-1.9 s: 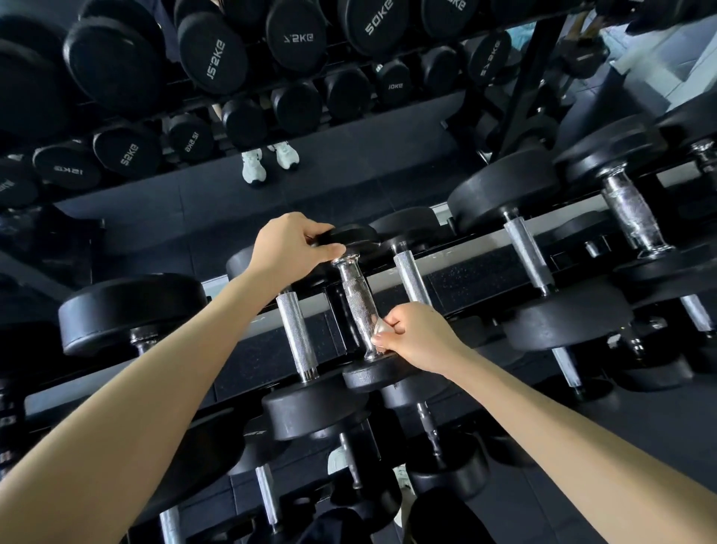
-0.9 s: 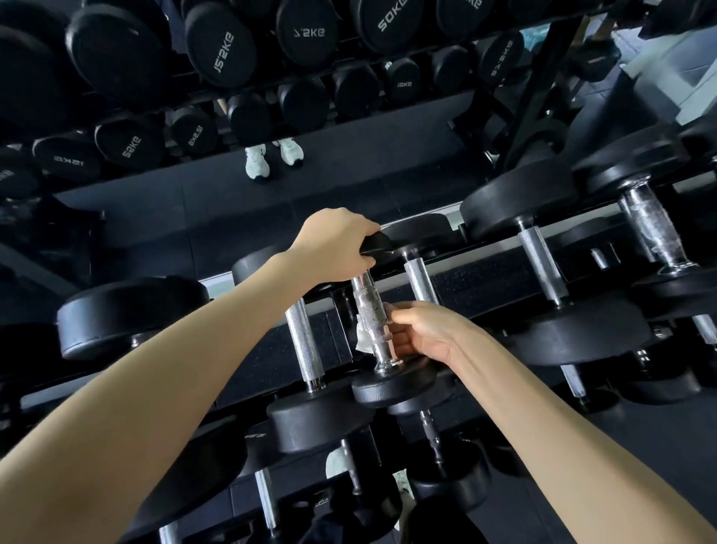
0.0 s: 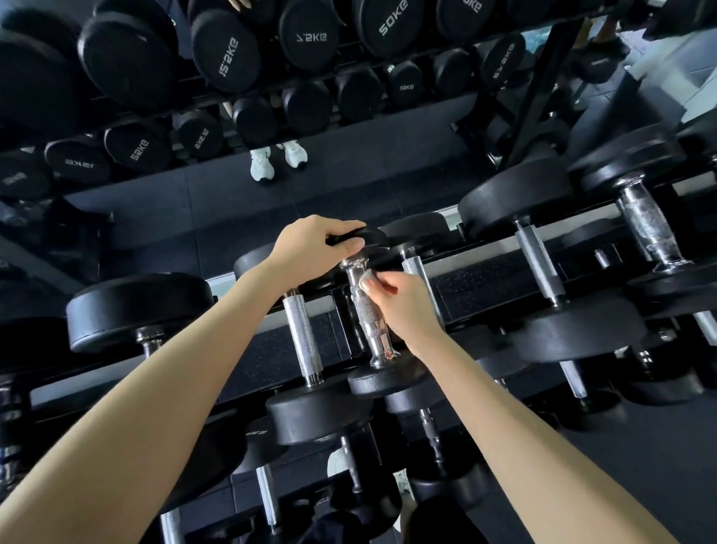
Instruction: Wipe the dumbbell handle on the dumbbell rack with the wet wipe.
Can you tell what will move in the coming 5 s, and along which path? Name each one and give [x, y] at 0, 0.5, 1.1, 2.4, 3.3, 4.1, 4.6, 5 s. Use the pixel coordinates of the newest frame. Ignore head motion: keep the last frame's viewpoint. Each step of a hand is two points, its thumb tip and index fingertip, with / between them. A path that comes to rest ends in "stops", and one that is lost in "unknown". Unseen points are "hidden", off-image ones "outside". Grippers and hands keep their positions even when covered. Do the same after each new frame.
white wet wipe: [366, 279] [386, 337] [376, 323] [355, 282] [396, 269] [485, 247] [451, 254] [308, 331]
small black dumbbell with contoured chrome handle: [369, 311] [367, 311] [360, 316] [372, 315] [418, 301] [506, 277] stops
left hand: [358, 236]/[363, 218] [358, 235]/[364, 219] [295, 231]/[300, 226] [387, 329]/[374, 306] [429, 313]/[424, 299] [510, 297]/[485, 268] [404, 290]/[406, 277] [270, 262]/[264, 253]
right hand: [362, 276]/[363, 295] [378, 329]/[384, 352] [371, 310]/[379, 334] [361, 266]/[351, 269] [400, 248]/[394, 253] [490, 230]/[484, 235] [458, 252]/[449, 255] [308, 325]/[315, 353]

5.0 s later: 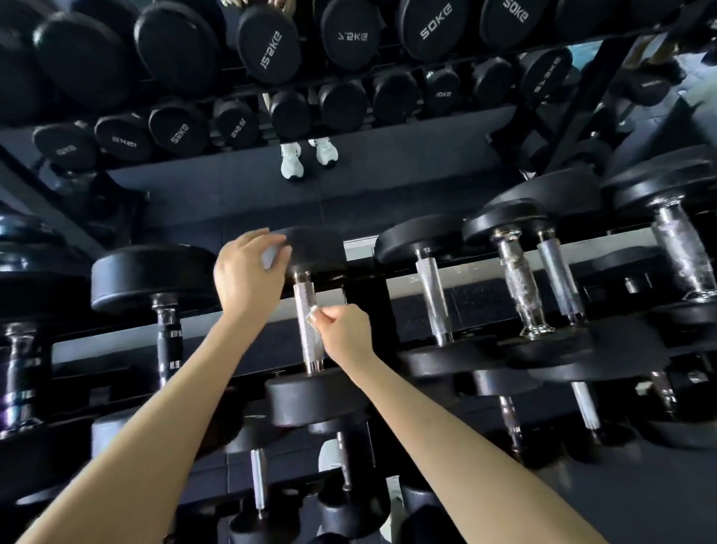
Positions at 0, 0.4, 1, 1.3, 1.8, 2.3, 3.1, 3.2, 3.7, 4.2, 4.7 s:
white wet wipe: [314, 317] [309, 292] [301, 280] [312, 345] [312, 310] [296, 292] [311, 343] [305, 341] [303, 315] [300, 321] [309, 331]
left hand: [284, 245]/[280, 236] [288, 244]/[279, 223] [287, 242]/[280, 222] [289, 240]/[281, 222] [288, 239]/[280, 219] [288, 241]/[282, 222] [288, 239]/[281, 222] [288, 239]/[281, 222] [288, 238]/[281, 219] [267, 306]/[274, 304] [304, 309]/[306, 316]
right hand: [315, 312]/[318, 340] [307, 295]/[309, 290] [300, 277]/[301, 291] [309, 343]/[322, 352] [305, 312]/[306, 312] [304, 285]/[305, 285] [315, 334]/[320, 360] [309, 335]/[324, 353] [304, 308]/[315, 322] [301, 312]/[316, 330] [327, 340]/[326, 354]

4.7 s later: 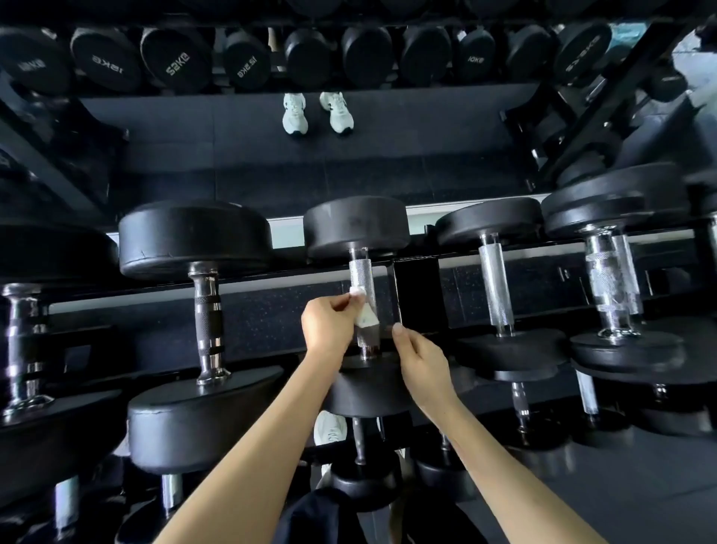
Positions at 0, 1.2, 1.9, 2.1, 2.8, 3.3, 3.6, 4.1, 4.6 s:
white wet wipe: [364, 313] [350, 288] [355, 271] [353, 273] [358, 272] [363, 332] [364, 337] [365, 339] [356, 271]
left hand: [361, 289]/[359, 295] [348, 295]/[349, 282] [365, 282]/[353, 274] [350, 262]/[350, 273] [361, 258]/[377, 270] [375, 336]/[351, 353] [377, 336]/[372, 336] [383, 331]/[367, 334] [372, 257]/[360, 259]
right hand: [392, 326]/[383, 339] [404, 339]/[383, 343] [404, 336]/[387, 351] [405, 339]/[387, 351] [406, 340]/[385, 349] [405, 340]/[387, 352] [406, 343]/[387, 352] [417, 342]/[399, 351] [417, 342]/[398, 349]

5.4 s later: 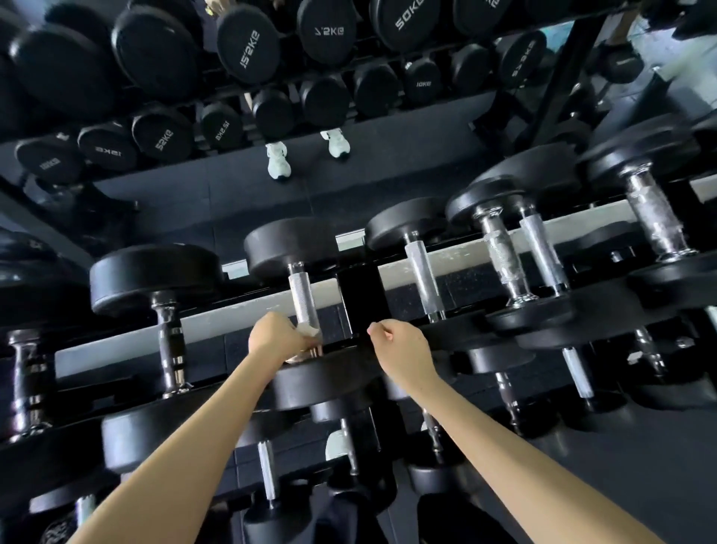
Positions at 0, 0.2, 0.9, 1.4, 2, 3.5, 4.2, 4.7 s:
white wet wipe: [305, 339] [369, 305] [413, 276] [422, 274] [417, 266] [430, 287] [432, 283] [425, 251]
left hand: [317, 332]/[295, 348] [375, 306]/[362, 318] [422, 268]/[415, 282] [414, 264]/[411, 274] [411, 256]/[409, 263] [439, 284]/[425, 304] [426, 263]/[427, 282] [419, 233]/[413, 243]
right hand: [374, 322]/[382, 352] [408, 311]/[399, 310] [490, 266]/[488, 244] [484, 239]/[490, 225] stops

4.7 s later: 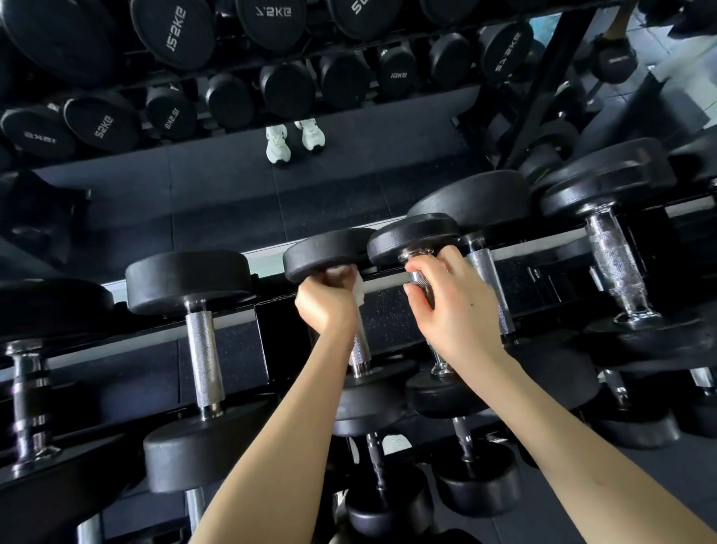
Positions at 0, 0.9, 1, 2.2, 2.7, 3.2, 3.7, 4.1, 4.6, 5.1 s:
white wet wipe: [355, 287] [324, 349] [297, 349] outside [139, 325] [375, 294] [346, 298] [338, 284] [335, 291] [332, 281]
small black dumbbell with contoured chrome handle: [431, 308] [434, 312] [433, 313] [76, 393] stops
left hand: [349, 266]/[343, 276] [338, 338]/[329, 347] [311, 336]/[304, 342] outside [162, 326]/[154, 315] [272, 274]/[274, 262] [338, 232]/[322, 222] [337, 233]/[328, 234] stops
right hand: [411, 288]/[412, 269] [407, 281]/[412, 290] [406, 281]/[413, 292] [38, 363]/[78, 367] [124, 321]/[155, 317] [376, 273]/[375, 273] [336, 301]/[343, 310] [334, 290]/[347, 288] [343, 292]/[335, 281] [346, 270]/[344, 271]

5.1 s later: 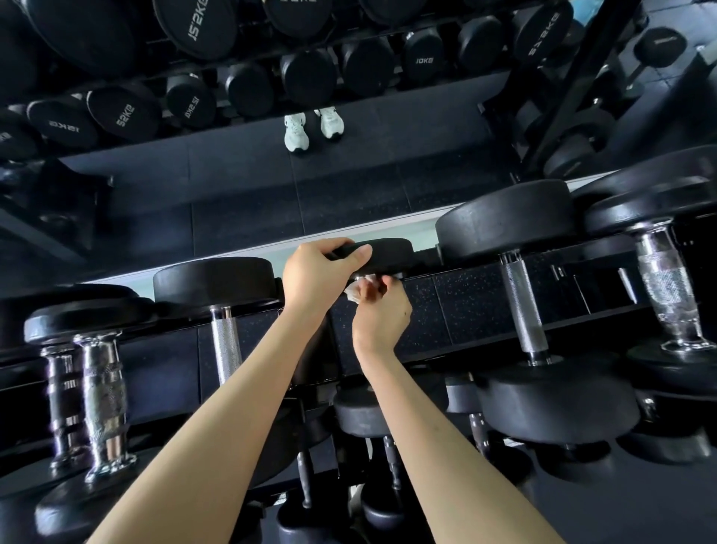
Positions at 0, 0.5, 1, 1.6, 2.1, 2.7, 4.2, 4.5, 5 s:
white wet wipe: [357, 289] [369, 320] [388, 359] [385, 334] [361, 308] [368, 304] [501, 355] [689, 316] [667, 255]
left hand: [366, 243]/[358, 243] [368, 242]/[361, 245] [367, 241]/[357, 241] [367, 244]/[362, 247] [367, 243]/[363, 249] [368, 242]/[361, 244] [368, 244]/[356, 238] [523, 223]/[508, 214] [689, 190]/[664, 170]
right hand: [372, 278]/[370, 280] [374, 309]/[374, 325] [388, 369]/[392, 373] [369, 344]/[370, 332] [368, 305]/[361, 301] [356, 303]/[374, 290] [479, 362]/[485, 355] [662, 326]/[693, 318] [688, 245]/[652, 249]

